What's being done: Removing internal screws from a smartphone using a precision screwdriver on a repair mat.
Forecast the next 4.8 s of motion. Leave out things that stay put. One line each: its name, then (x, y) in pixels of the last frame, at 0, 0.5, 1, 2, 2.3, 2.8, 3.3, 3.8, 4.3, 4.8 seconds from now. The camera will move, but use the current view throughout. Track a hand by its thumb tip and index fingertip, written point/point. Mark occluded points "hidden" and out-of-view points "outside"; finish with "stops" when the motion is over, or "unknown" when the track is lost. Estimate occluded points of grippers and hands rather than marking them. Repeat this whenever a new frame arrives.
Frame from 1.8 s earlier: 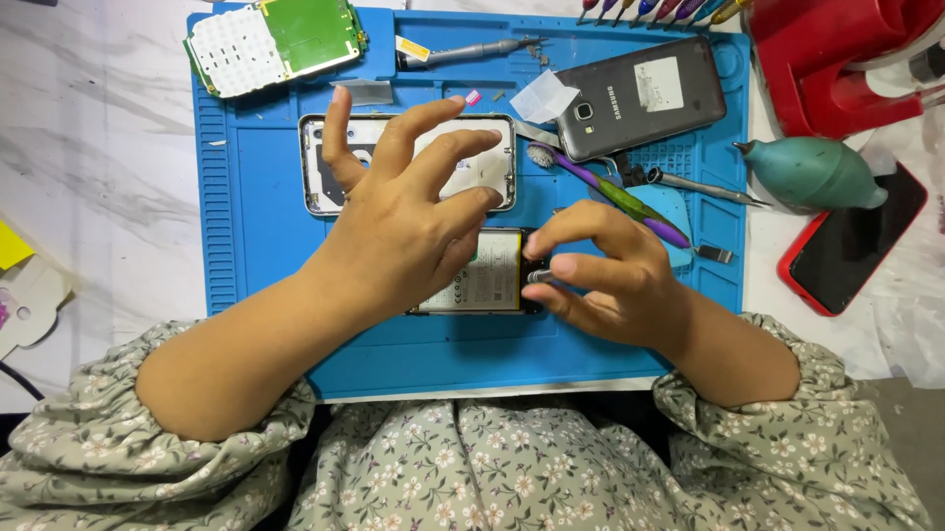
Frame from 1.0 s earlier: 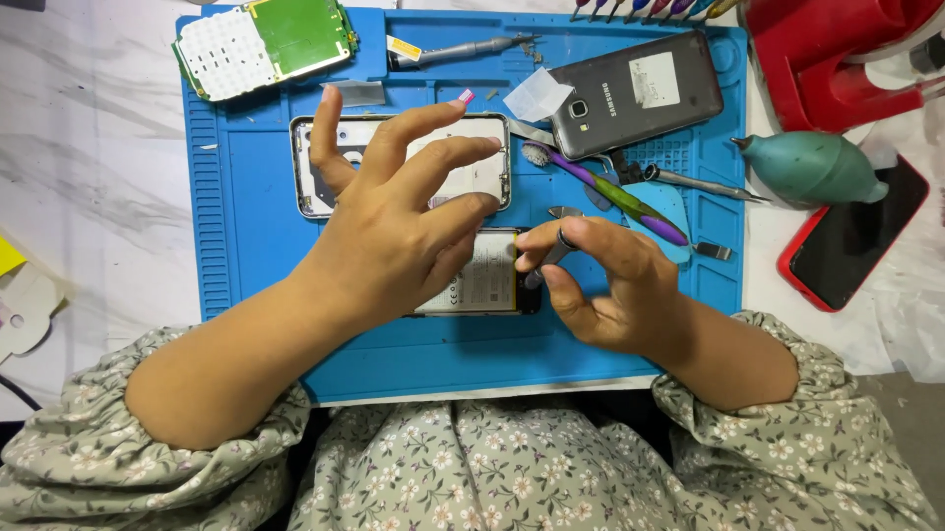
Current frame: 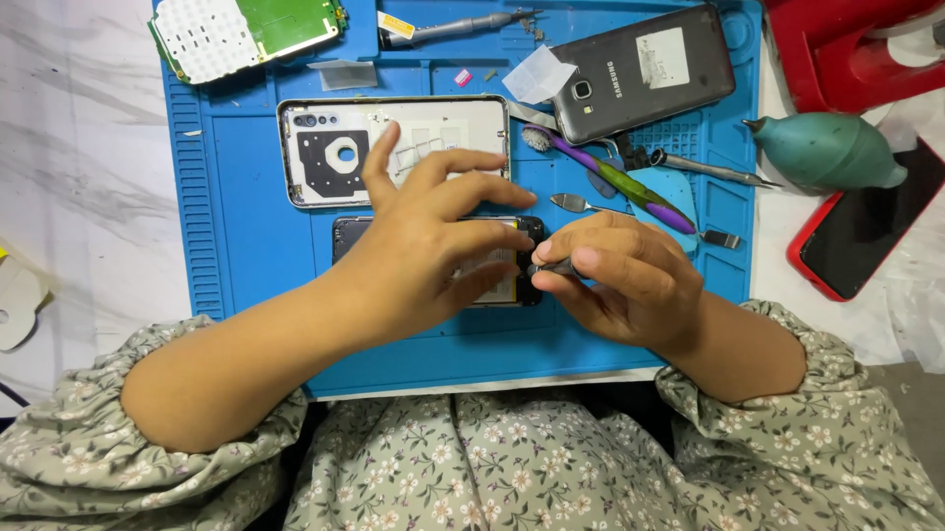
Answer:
gray precision screwdriver: (558, 268) (554, 286) (553, 276) (546, 265) (550, 268) (549, 256) (608, 251) (583, 220) (574, 227) (575, 212)
left hand: (516, 264)/(521, 251) (526, 280)/(559, 269) (550, 286)/(548, 259) (546, 284)/(554, 265) (551, 300)/(549, 260) (511, 252)/(505, 254) (513, 233)/(492, 242) (474, 182)/(477, 182) (481, 197)/(483, 187) (486, 204)/(488, 193)
right hand: (542, 277)/(581, 258) (555, 292)/(563, 289) (559, 286)/(571, 277) (548, 283)/(565, 264) (539, 288)/(564, 263) (532, 276)/(550, 229) (568, 265)/(661, 223) (546, 237)/(599, 195) (534, 242)/(593, 199) (556, 226)/(568, 214)

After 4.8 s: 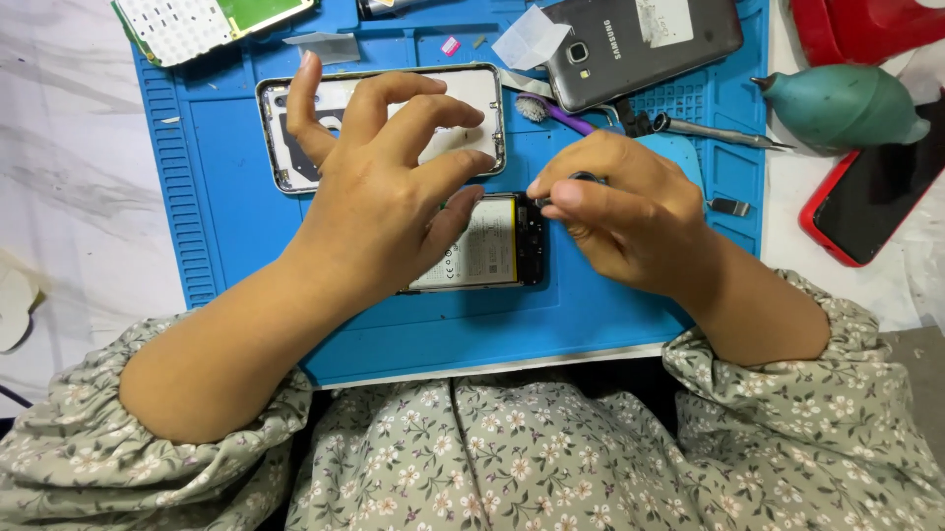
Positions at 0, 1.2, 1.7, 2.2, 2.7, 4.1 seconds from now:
gray precision screwdriver: (569, 187) (569, 169) (570, 171) (565, 174) (568, 176) (593, 196)
left hand: (476, 183)/(478, 172) (473, 186)/(478, 177) (475, 192)/(477, 178) (476, 193)/(478, 180) (484, 190)/(482, 184) (512, 218)/(500, 213)
right hand: (550, 203)/(560, 190) (566, 184)/(594, 147) (554, 191)/(593, 154) (553, 196)/(599, 145) (567, 201)/(596, 146) (563, 222)/(653, 165)

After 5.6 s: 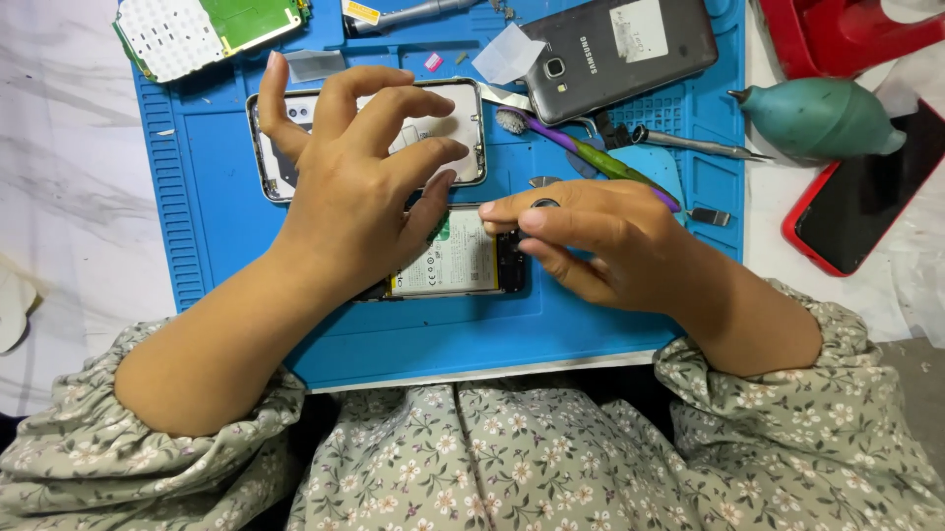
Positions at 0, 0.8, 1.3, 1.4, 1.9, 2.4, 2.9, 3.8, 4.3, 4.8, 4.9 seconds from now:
gray precision screwdriver: (537, 214) (538, 210) (537, 205) (532, 203) (540, 206) (548, 209) (546, 211) (529, 229) (539, 200) (553, 219) (553, 232)
left hand: (444, 156)/(453, 158) (424, 121)/(425, 132) (432, 158)/(429, 168) (431, 158)/(431, 168) (436, 162)/(434, 178) (437, 165)/(434, 181) (432, 168)/(435, 182) (433, 173)/(437, 182) (432, 175)/(436, 184) (489, 237)/(471, 215) (498, 248)/(481, 228)
right hand: (530, 246)/(528, 219) (530, 233)/(546, 193) (533, 218)/(557, 183) (539, 220)/(551, 177) (529, 219)/(559, 186) (542, 220)/(568, 190) (538, 224)/(563, 196) (523, 243)/(542, 217) (530, 214)/(562, 178) (547, 233)/(589, 200) (547, 247)/(597, 218)

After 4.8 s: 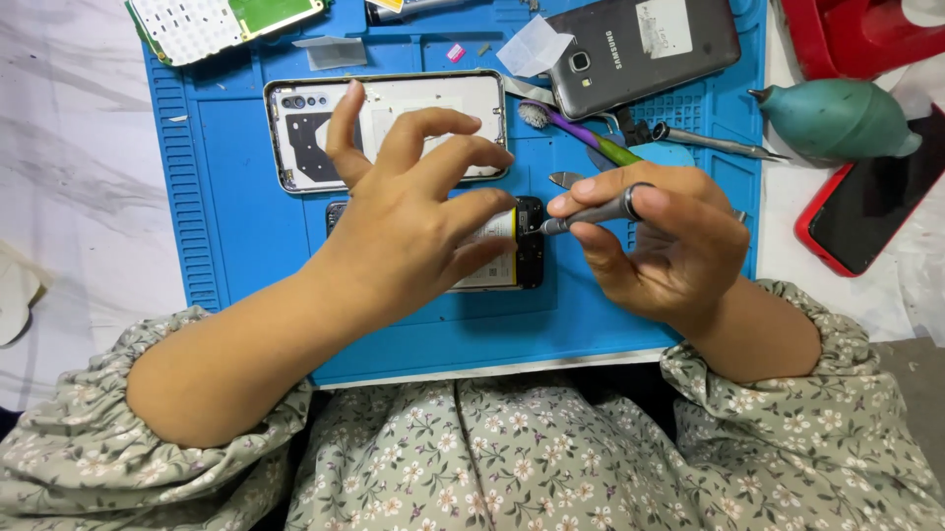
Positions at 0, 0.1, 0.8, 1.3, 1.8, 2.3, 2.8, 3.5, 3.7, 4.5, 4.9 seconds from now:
gray precision screwdriver: (594, 214) (596, 227) (574, 257) (571, 248) (554, 262) (559, 242) (552, 244) (562, 237) (570, 231) (594, 239) (600, 246)
left hand: (515, 232)/(499, 209) (523, 244)/(508, 223) (465, 152)/(459, 155) (466, 168)/(466, 170) (466, 169)/(465, 172) (468, 169)/(462, 173) (467, 172)/(465, 176) (467, 173)/(465, 178) (470, 175)/(466, 180) (521, 252)/(502, 224) (530, 238)/(492, 251)
right hand: (582, 228)/(638, 195) (583, 242)/(649, 213) (559, 273)/(587, 266) (548, 269)/(585, 254) (549, 277)/(550, 276) (558, 256)/(578, 237) (563, 255)/(567, 235) (572, 252)/(582, 219) (585, 234)/(585, 207) (592, 250)/(627, 218) (597, 259)/(644, 228)

